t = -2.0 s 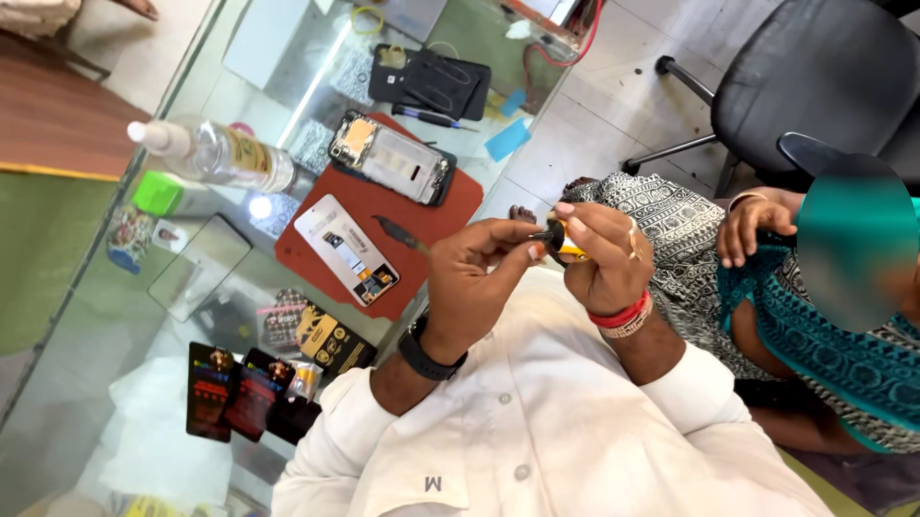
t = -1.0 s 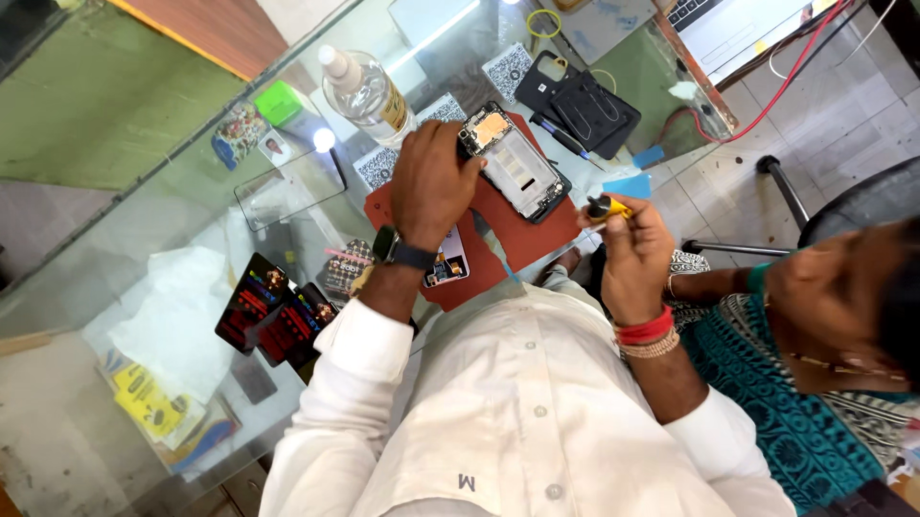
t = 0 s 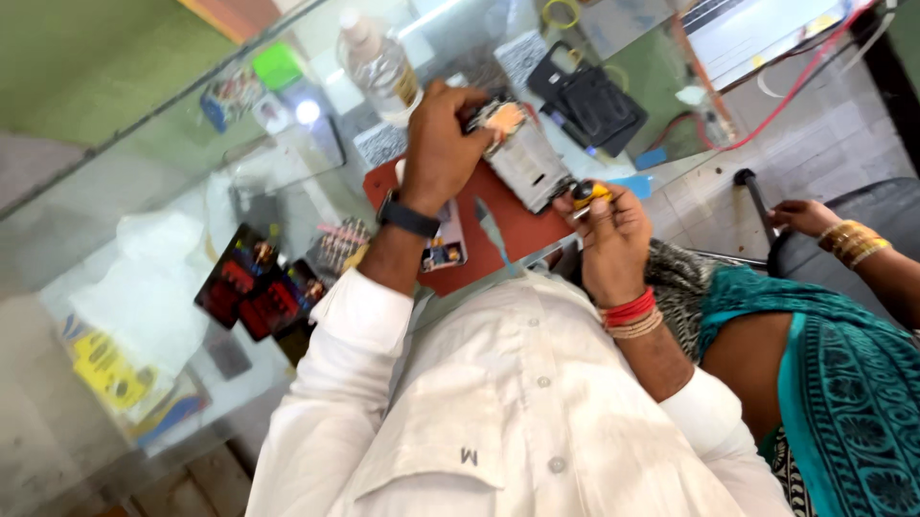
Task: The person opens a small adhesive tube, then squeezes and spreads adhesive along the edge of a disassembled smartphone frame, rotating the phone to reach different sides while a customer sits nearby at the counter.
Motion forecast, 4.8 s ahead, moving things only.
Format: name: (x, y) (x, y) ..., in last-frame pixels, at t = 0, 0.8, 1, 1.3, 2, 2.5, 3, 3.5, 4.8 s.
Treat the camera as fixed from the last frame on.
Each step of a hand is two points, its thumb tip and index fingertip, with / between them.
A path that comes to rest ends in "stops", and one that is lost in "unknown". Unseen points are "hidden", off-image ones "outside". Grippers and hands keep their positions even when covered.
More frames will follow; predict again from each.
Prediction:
small yellow adhesive tube with black cap: (591, 192) (635, 204) (621, 220) (631, 238) (615, 223) (629, 239) (614, 243) (719, 192) (722, 147)
disassembled smartphone frame, black and silver: (520, 155) (551, 277) (525, 287) (495, 300) (526, 262) (562, 280) (548, 283) (624, 246) (589, 206)
left hand: (496, 131)/(482, 97) (566, 230)/(571, 201) (565, 275)/(553, 205) (502, 262)/(530, 213) (510, 214)/(542, 166) (556, 234)/(583, 183) (530, 239)/(568, 199) (597, 190)/(651, 153) (543, 150)/(573, 121)
right hand: (600, 196)/(589, 186) (646, 208)/(638, 197) (632, 231)/(625, 208) (644, 246)/(633, 222) (622, 231)/(619, 211) (632, 249)/(635, 222) (614, 253)/(622, 227) (738, 198)/(709, 179) (736, 150)/(714, 149)

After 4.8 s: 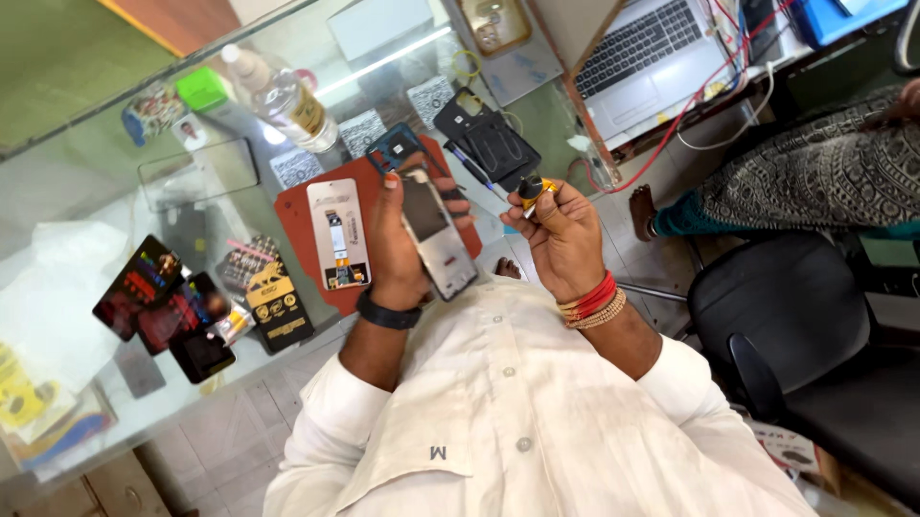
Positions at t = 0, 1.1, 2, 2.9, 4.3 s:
small yellow adhesive tube with black cap: (536, 188) (595, 184) (630, 183) (532, 384) (533, 469)
disassembled smartphone frame, black and silver: (436, 233) (478, 197) (459, 177) hidden hidden
left hand: (382, 181)/(420, 158) (460, 161)/(447, 138) (446, 152)/(414, 135) (524, 401)/(525, 379) (525, 471)/(529, 467)
right hand: (545, 191)/(532, 190) (600, 188)/(595, 186) (642, 187)/(627, 178) (541, 393)/(530, 378) (535, 476)/(534, 459)

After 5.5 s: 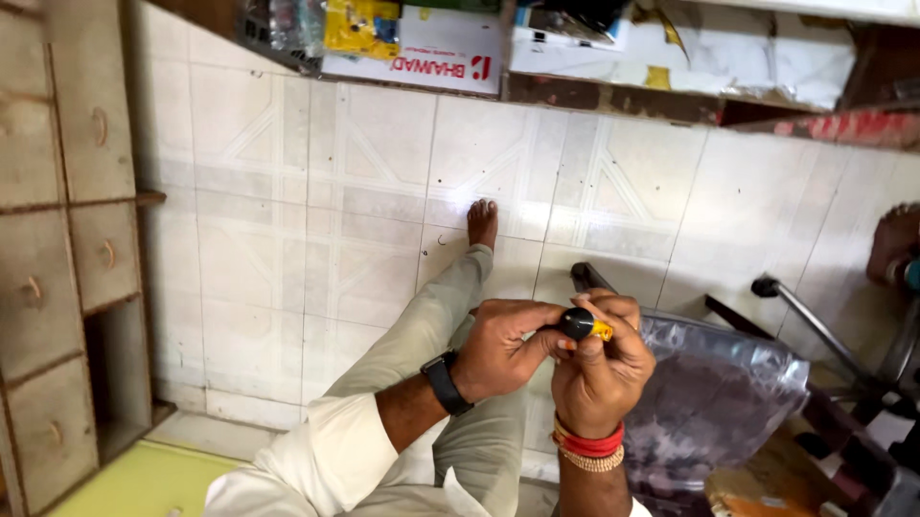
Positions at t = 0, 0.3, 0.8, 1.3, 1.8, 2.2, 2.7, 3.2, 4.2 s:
small yellow adhesive tube with black cap: (585, 325) (494, 329) (562, 455) outside hidden hidden hidden hidden outside
left hand: (565, 331)/(575, 318) (470, 334)/(487, 321) (533, 458)/(546, 444) outside unknown
right hand: (586, 339)/(580, 303) (494, 349)/(493, 308) (562, 484)/(578, 451) outside outside unknown

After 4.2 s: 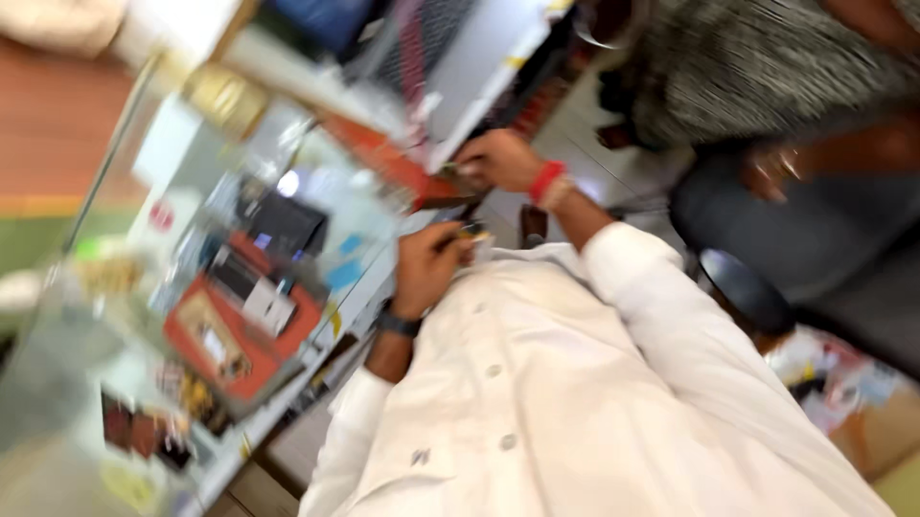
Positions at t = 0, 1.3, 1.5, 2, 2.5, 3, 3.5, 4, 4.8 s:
small yellow adhesive tube with black cap: (473, 233) (506, 192) (498, 209) (483, 245) (507, 219) (529, 174) (528, 170) (520, 163) (516, 164)
left hand: (466, 242)/(469, 236) (510, 192)/(512, 191) (500, 212)/(498, 205) (485, 248)/(480, 238) (505, 213)/(505, 210) (532, 159)/(533, 162) (527, 160)/(528, 160) (521, 151)/(520, 147) (514, 158)/(496, 137)
right hand: (456, 171)/(447, 167) (495, 83)/(491, 81) (472, 111)/(465, 105) (393, 154)/(380, 137) (445, 127)/(445, 123) (534, 119)/(512, 108) (526, 120)/(521, 115) (494, 124)/(489, 112) (500, 122)/(493, 115)

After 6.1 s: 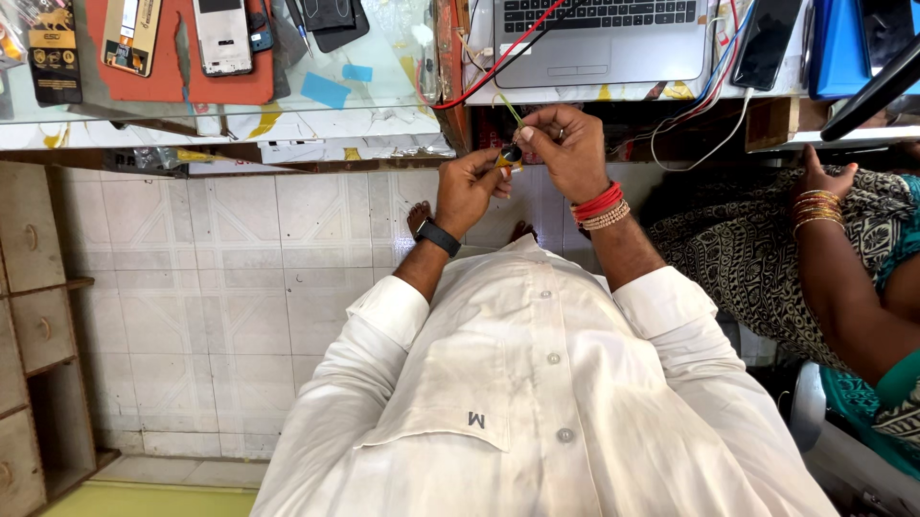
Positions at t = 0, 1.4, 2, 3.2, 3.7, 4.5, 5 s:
small yellow adhesive tube with black cap: (507, 157) (496, 156) (503, 149) (501, 163) (497, 146) (485, 157) (477, 165)
thin green wire: (510, 111) (503, 112) (508, 105) (500, 117) (503, 116) (503, 119) (538, 66)
left hand: (512, 158)/(520, 135) (511, 153)/(498, 133) (519, 153)/(503, 136) (509, 153)/(511, 146) (509, 150)/(504, 132) (511, 155)/(512, 144) (479, 157)/(486, 140)
right hand: (515, 116)/(513, 109) (508, 120)/(504, 116) (515, 116)/(511, 118) (520, 140)/(518, 133) (519, 138)/(520, 138) (516, 146)/(515, 142) (538, 65)/(540, 58)

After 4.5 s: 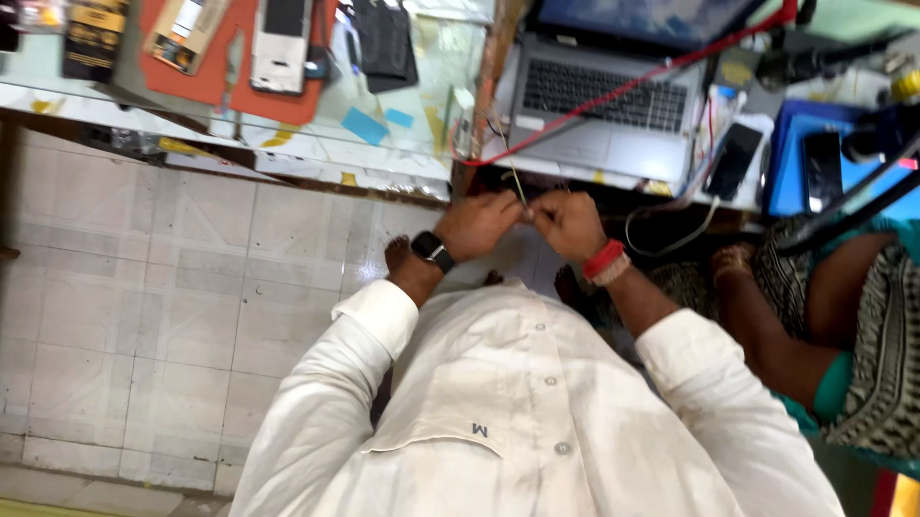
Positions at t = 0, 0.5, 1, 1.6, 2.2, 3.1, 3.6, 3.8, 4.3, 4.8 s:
small yellow adhesive tube with black cap: (502, 217) (496, 222) (476, 232) (475, 236) (488, 247) (403, 279) (467, 238) (493, 221) (494, 197) hidden
thin green wire: (519, 188) (555, 153) hidden hidden hidden hidden (507, 188) (507, 184) (502, 179) (497, 175)
left hand: (520, 219)/(523, 210) (499, 216)/(507, 204) (484, 241)/(481, 218) (480, 246)/(471, 221) (490, 260)/(486, 237) (433, 273)/(425, 273) (521, 187)/(522, 191) (520, 185)/(524, 189) (528, 183)/(522, 182) (515, 178)/(505, 180)
right hand: (526, 213)/(524, 209) (556, 152)/(558, 147) (487, 252)/(492, 234) (484, 262)/(489, 242) (498, 270)/(506, 253) (486, 141)/(476, 142) (504, 194)/(498, 192) (517, 194)/(509, 193) (512, 201)/(506, 198) (508, 218)/(504, 220)

